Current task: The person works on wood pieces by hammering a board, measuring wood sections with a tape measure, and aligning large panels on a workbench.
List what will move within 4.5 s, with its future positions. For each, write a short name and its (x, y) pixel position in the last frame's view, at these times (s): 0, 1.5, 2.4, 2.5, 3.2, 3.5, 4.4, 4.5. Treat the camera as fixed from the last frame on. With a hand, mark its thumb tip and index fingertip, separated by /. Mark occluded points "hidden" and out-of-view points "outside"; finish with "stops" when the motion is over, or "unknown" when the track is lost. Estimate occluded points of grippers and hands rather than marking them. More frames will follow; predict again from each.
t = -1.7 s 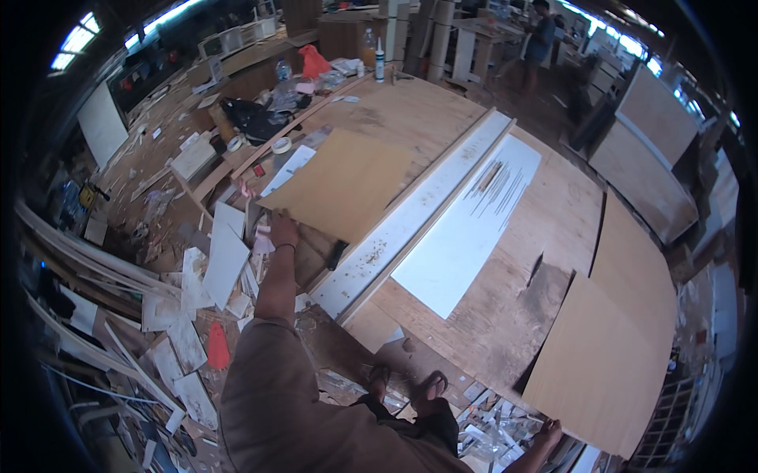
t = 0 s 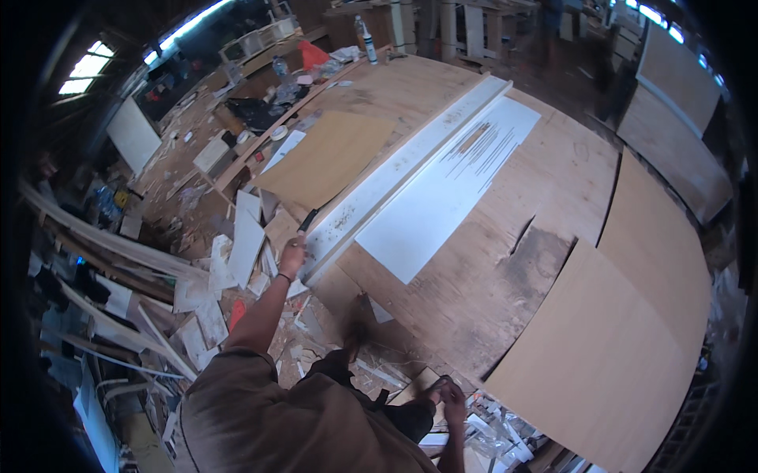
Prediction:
claw hammer: (309, 220) (350, 213) (295, 205) (297, 204) (390, 342) (385, 336) (287, 285) (293, 277)
long white board with wooden side rails: (400, 169) (400, 169) (400, 169) (400, 169) (400, 169) (400, 169) (386, 168) (386, 164)
white scratched laminate sheet: (448, 183) (421, 225) (376, 147) (375, 139) stops
left hand: (307, 230)/(307, 237) (329, 222)/(330, 220) (271, 216)/(275, 216) (269, 211)/(275, 209) (302, 238)/(293, 224) (307, 248)/(300, 232) (258, 227)/(276, 204) (260, 225)/(276, 198)
right hand: (447, 393)/(449, 386) (371, 341)/(394, 336) (360, 208)/(357, 215) (358, 192)/(365, 199) (386, 316)/(392, 327) (381, 311)/(384, 319) (257, 264)/(266, 265) (257, 273)/(267, 274)

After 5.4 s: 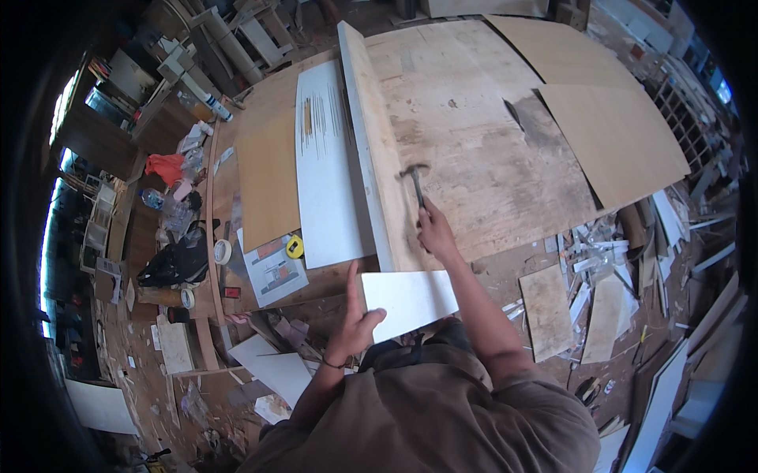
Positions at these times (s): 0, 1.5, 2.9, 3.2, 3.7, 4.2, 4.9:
claw hammer: (419, 199) (386, 92) (557, 227) (547, 205) (542, 210) stops
yellow tape measure: (294, 246) (294, 246) (309, 248) (277, 251) (452, 234) (468, 232) (492, 245)
long white board with wooden side rails: (377, 154) (369, 129) (426, 137) stops
left hand: (380, 314)/(355, 265) (408, 328)/(374, 293) (317, 255)/(308, 236) (287, 257)/(270, 251) (454, 238)/(440, 222) (465, 230)/(463, 230) (448, 239)/(443, 243)
right hand: (421, 210)/(423, 196) (380, 100)/(380, 96) (547, 245)/(555, 249) (542, 222)/(552, 214) (464, 252)/(457, 209) (466, 248)/(460, 214) (513, 247)/(512, 241)

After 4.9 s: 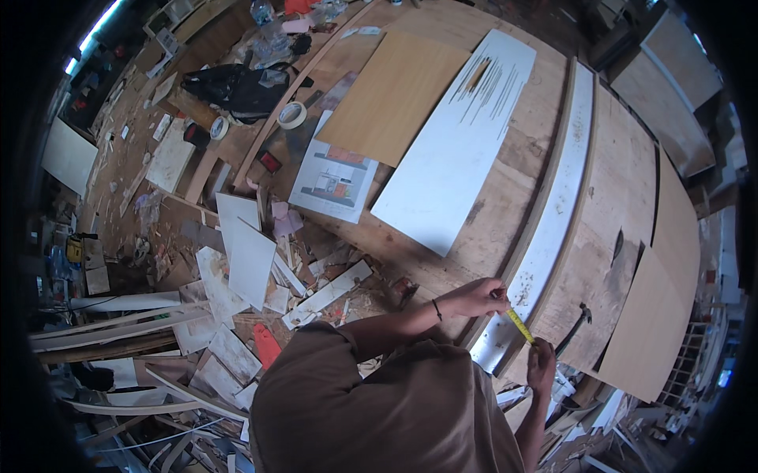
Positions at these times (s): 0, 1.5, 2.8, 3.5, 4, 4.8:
yellow tape measure: (537, 348) (639, 309) (638, 263) (637, 263) (626, 306) (508, 262)
long white board with wooden side rails: (560, 201) (559, 211) (559, 204) (560, 202) (590, 211) (585, 233)
left hand: (510, 307)/(502, 304) (478, 327)/(489, 281) (491, 292)/(496, 261) (488, 289)/(496, 259) (532, 281)/(529, 245) (482, 265)/(487, 238)
right hand: (535, 348)/(536, 341) (623, 306)/(624, 305) (614, 261)/(615, 258) (614, 260)/(614, 257) (601, 303)/(602, 295) (556, 342)/(566, 344)

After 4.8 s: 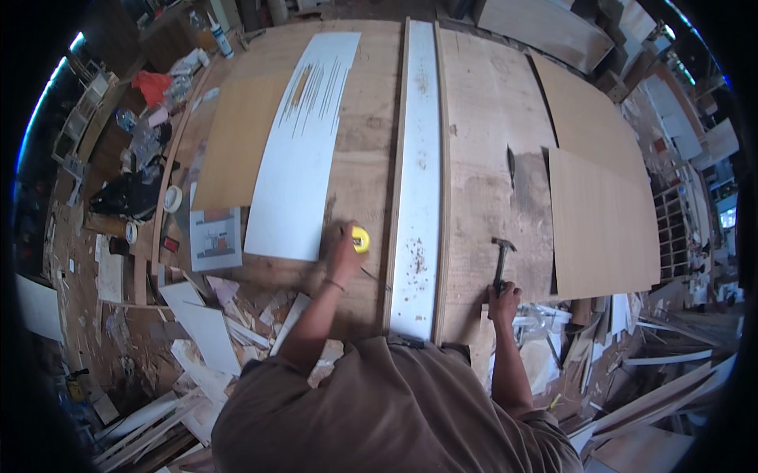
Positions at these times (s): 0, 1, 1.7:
claw hammer: (499, 268) (484, 278) (498, 272)
yellow tape measure: (358, 240) (429, 272) (351, 228)
left hand: (365, 251)/(357, 225) (437, 281)/(435, 262) (376, 240)/(362, 218)
right hand: (492, 288)/(507, 284) (434, 280)/(431, 261) (490, 297)/(496, 298)

